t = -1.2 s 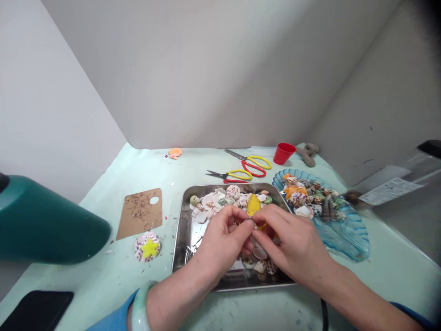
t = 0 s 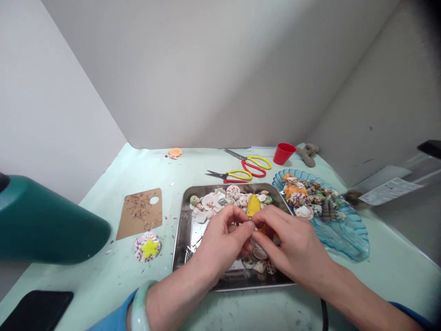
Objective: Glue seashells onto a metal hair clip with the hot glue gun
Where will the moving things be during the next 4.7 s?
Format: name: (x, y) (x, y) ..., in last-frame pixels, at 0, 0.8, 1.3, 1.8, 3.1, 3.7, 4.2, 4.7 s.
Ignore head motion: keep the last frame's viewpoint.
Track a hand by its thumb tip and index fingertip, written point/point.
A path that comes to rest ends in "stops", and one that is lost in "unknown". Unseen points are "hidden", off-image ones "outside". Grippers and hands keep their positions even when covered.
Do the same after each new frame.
right hand: (259, 229)/(256, 231) (257, 226)/(251, 215) (257, 227)/(246, 218) (257, 227)/(246, 219) (255, 228)/(256, 227) stops

